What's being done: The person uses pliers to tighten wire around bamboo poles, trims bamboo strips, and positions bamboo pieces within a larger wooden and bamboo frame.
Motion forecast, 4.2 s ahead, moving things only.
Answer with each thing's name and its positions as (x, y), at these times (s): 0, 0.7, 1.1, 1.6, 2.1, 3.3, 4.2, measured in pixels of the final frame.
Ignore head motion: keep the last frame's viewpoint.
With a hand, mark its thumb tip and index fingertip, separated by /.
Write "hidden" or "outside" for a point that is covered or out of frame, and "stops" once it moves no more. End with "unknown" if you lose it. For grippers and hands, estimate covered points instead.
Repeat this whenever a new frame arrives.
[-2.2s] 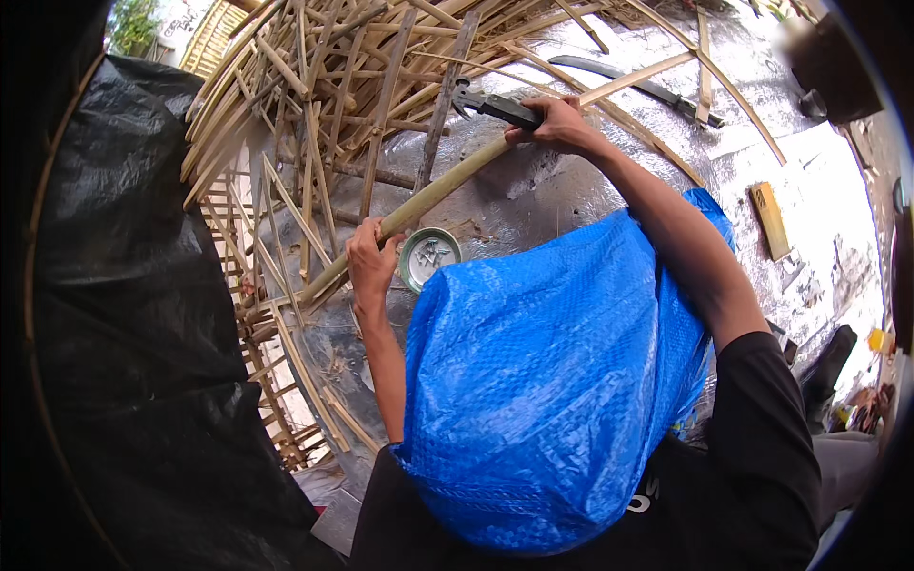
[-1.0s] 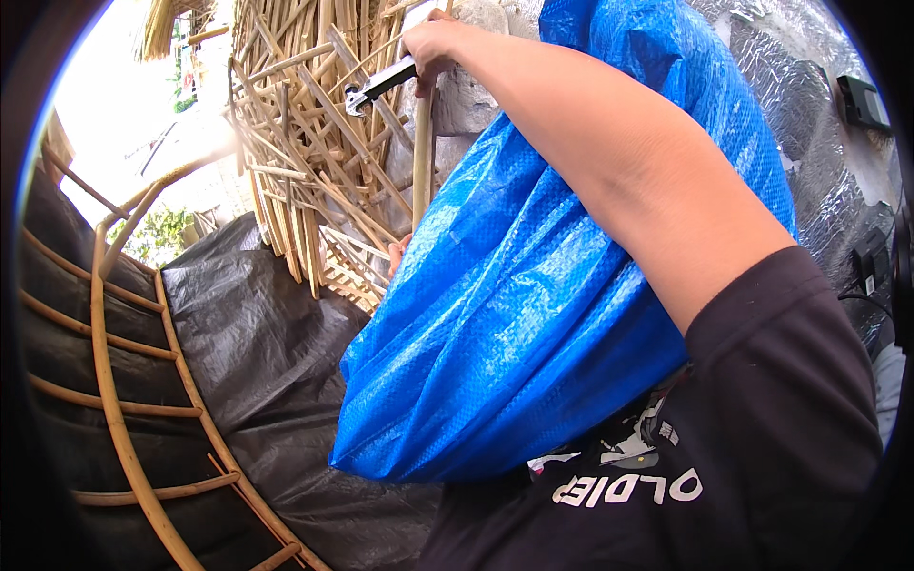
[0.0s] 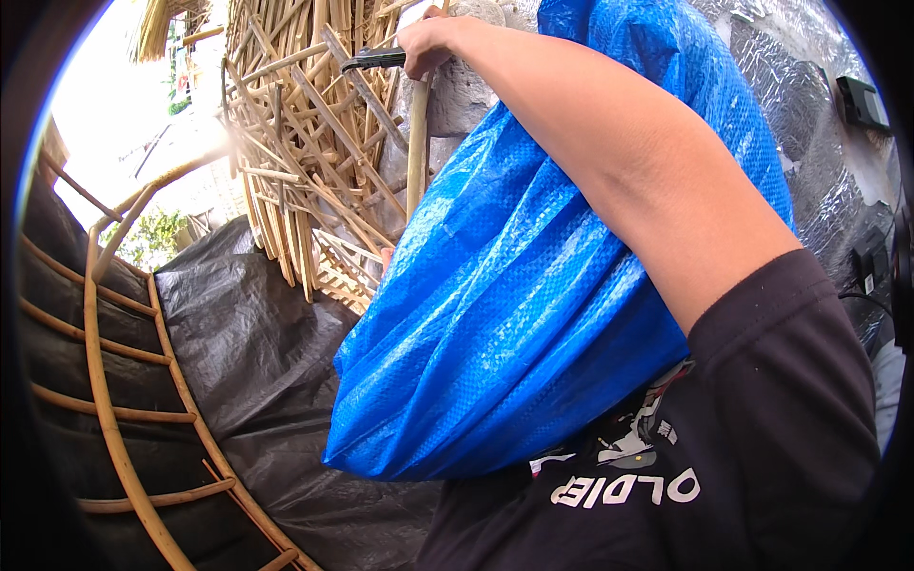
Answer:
right hand: (419, 73)/(430, 62) (411, 86)/(425, 65) (415, 74)/(426, 69) (417, 73)/(428, 64) (418, 78)/(432, 63) (418, 90)/(431, 66) (418, 97)/(426, 68)

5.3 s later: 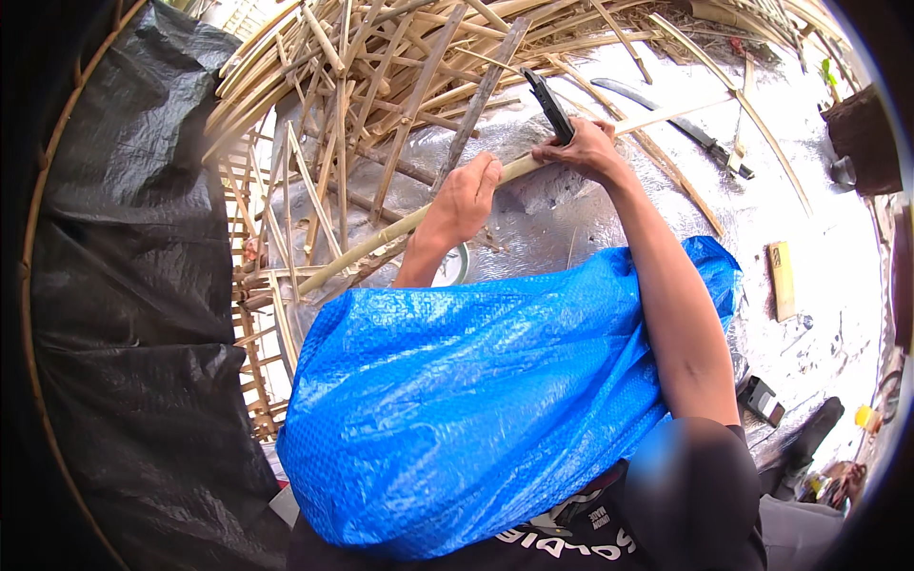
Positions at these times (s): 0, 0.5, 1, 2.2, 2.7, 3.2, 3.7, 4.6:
black claw hammer: (551, 110) (552, 106) (549, 105) (552, 107) (554, 102) (556, 103) (553, 107) (582, 84)
green bamboo pole: (407, 224) (406, 222) (409, 220) (411, 221) (419, 220) (417, 222) (416, 223) (415, 206)
left hand: (494, 165)/(494, 176) (522, 161)/(514, 159) (529, 140)/(528, 136) (527, 149)/(524, 145) (525, 150)/(522, 145) (530, 150)/(528, 145) (528, 146)/(524, 142) (528, 157)/(529, 149)
right hand: (533, 156)/(553, 152) (534, 156)/(554, 149) (532, 152)/(550, 146) (529, 151)/(551, 148) (535, 135)/(548, 145) (535, 135)/(550, 142) (534, 149)/(558, 146) (585, 110)/(570, 131)

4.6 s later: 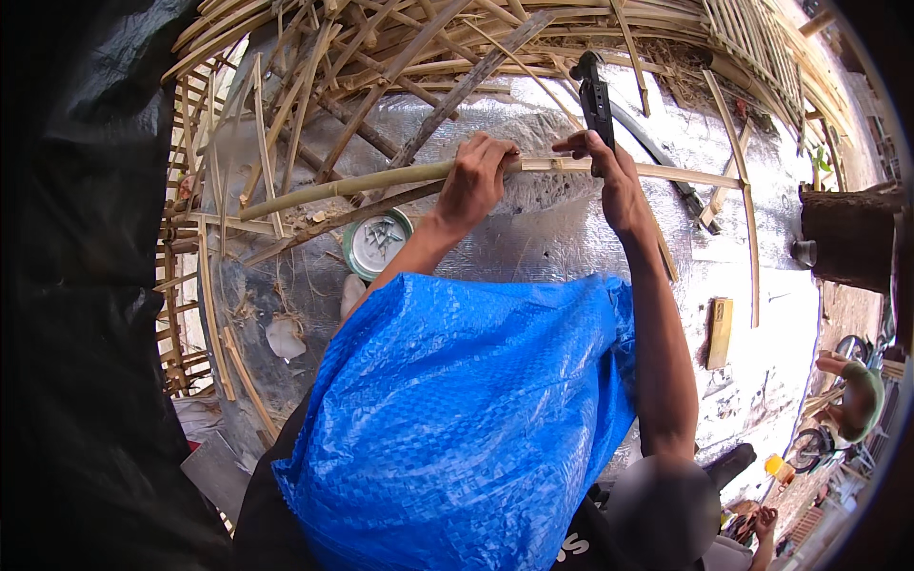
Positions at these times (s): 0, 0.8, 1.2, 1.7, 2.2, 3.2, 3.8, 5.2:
black claw hammer: (596, 106) (584, 142) (581, 138) (552, 137) (547, 129) (568, 122) (581, 121) (575, 126)
green bamboo pole: (374, 180) (375, 189) (369, 184) (390, 177) (382, 173) (373, 177) (396, 167) (386, 175)
dark brown bamboo slat: (368, 210) (368, 210) (368, 210) (401, 217) (429, 211) stops
left hand: (509, 158)/(513, 151) (514, 152)/(516, 148) (518, 151)/(516, 146) (511, 138)/(506, 133) (501, 134)/(498, 128) (501, 130)/(502, 123) (351, 300)/(348, 293) (375, 227)/(371, 221)
right hand: (592, 133)/(563, 146) (557, 170)/(571, 177) (562, 165)/(588, 171) (560, 161)/(570, 144) (545, 149)/(563, 128) (556, 146)/(580, 137) (571, 143)/(578, 131) (557, 151)/(585, 144)

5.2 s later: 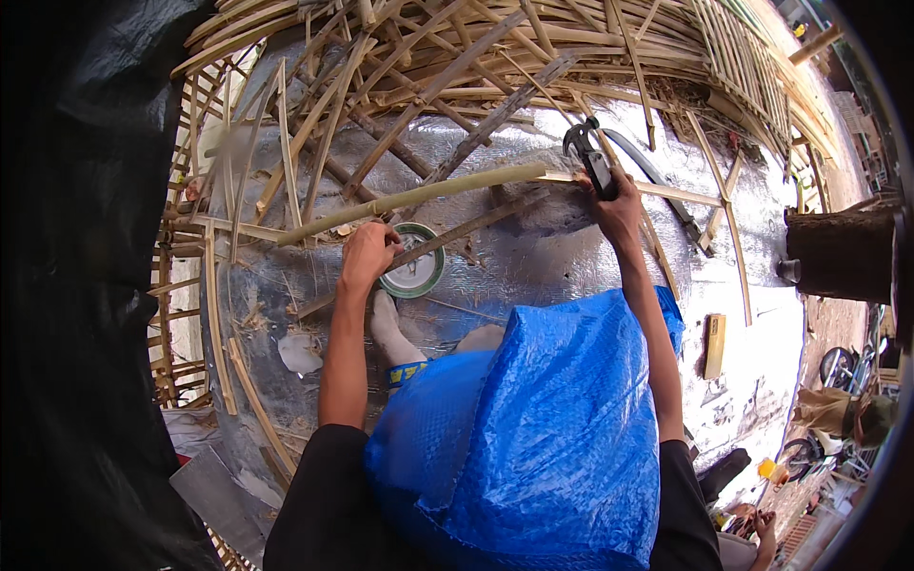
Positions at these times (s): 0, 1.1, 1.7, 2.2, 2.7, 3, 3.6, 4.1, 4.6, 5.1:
black claw hammer: (594, 160) (608, 163) (586, 160) (586, 161) (588, 159) (569, 155) (546, 158) (542, 160) (542, 160) (554, 151)
green bamboo pole: (414, 196) (425, 196) (410, 197) (412, 198) (403, 182) (399, 180) (396, 185) (400, 199) stops
left hand: (398, 246)/(394, 240) (700, 409)/(667, 348) (507, 152)/(488, 161) (488, 160)/(475, 165) (492, 158)/(482, 162) (496, 161)/(485, 164) (498, 164)/(486, 166) stops
right hand: (578, 182)/(601, 177) (589, 182)/(596, 171) (573, 182)/(596, 168) (575, 183)/(600, 167) (578, 183)/(596, 168) (555, 182)/(570, 170) (535, 189)/(549, 163) (535, 192)/(545, 169) (543, 191)/(553, 166) (539, 184)/(542, 170)

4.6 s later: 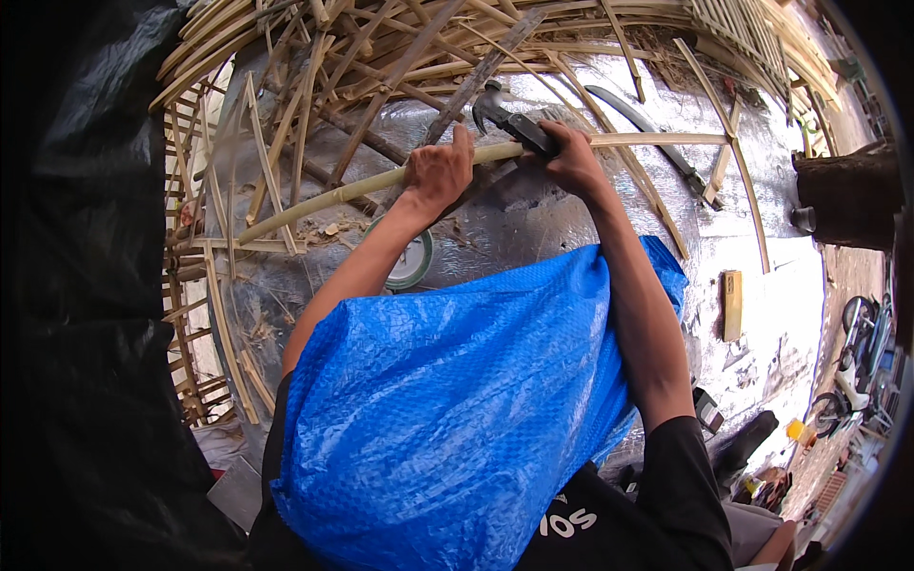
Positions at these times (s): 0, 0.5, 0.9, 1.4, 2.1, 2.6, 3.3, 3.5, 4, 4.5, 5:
black claw hammer: (520, 127) (529, 115) (525, 119) (528, 118) (527, 116) (534, 113) (543, 168) (552, 166) (549, 168) (542, 171) (550, 173)
left hand: (470, 142)/(459, 144) (472, 143)/(459, 145) (489, 129)/(478, 127) (516, 136)/(505, 131) (519, 142)/(513, 137) (520, 141)/(516, 137) (517, 144)/(517, 142) (519, 146)/(517, 140) stops
right hand: (525, 159)/(532, 132) (518, 153)/(521, 138) (519, 149)/(520, 137) (519, 147)/(523, 129) (520, 148)/(525, 132) (524, 145)/(526, 134) (551, 161)/(549, 206) (561, 157)/(561, 203) (553, 162)/(553, 208) (549, 164)/(546, 208) (560, 165)/(562, 210)

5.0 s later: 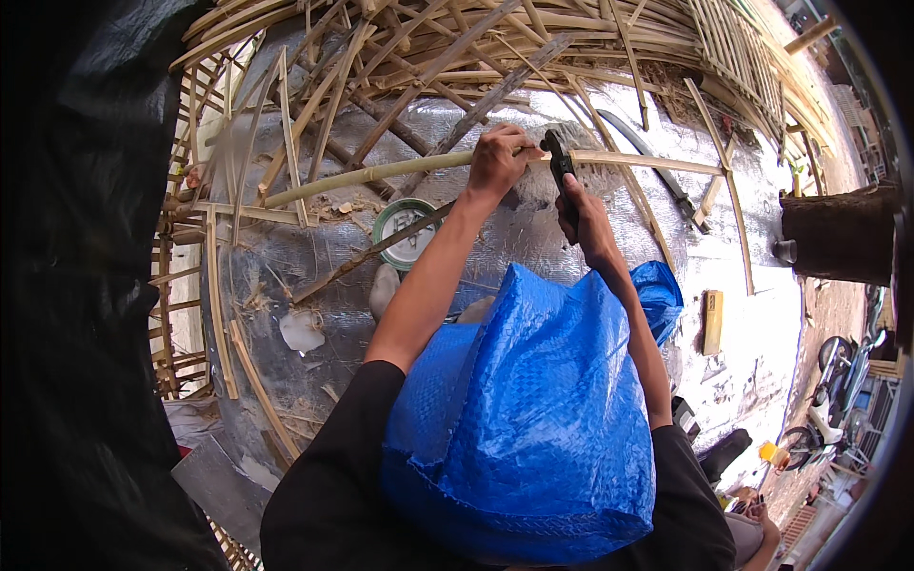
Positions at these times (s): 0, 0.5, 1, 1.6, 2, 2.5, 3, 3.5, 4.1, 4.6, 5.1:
black claw hammer: (564, 180) (566, 176) (564, 175) (574, 170) (570, 171) (582, 157) (568, 136) (568, 136) (563, 134) (576, 173) (557, 179)
left hand: (542, 155)/(537, 146) (542, 154)/(535, 146) (544, 155)/(537, 147) (544, 155)/(534, 145) (545, 156)/(533, 145) (541, 156)/(533, 147) (528, 152)/(532, 145) (519, 154)/(513, 132) (497, 166)/(503, 146) stops
right hand: (575, 173)/(570, 214) (574, 173)/(572, 214) (571, 170)/(573, 210) (581, 169)/(576, 209) (576, 172)/(577, 207) (577, 161)/(582, 200) (543, 154)/(561, 174) (540, 156)/(557, 172) (538, 154)/(554, 169) (583, 171)/(576, 217) (579, 169)/(567, 213)

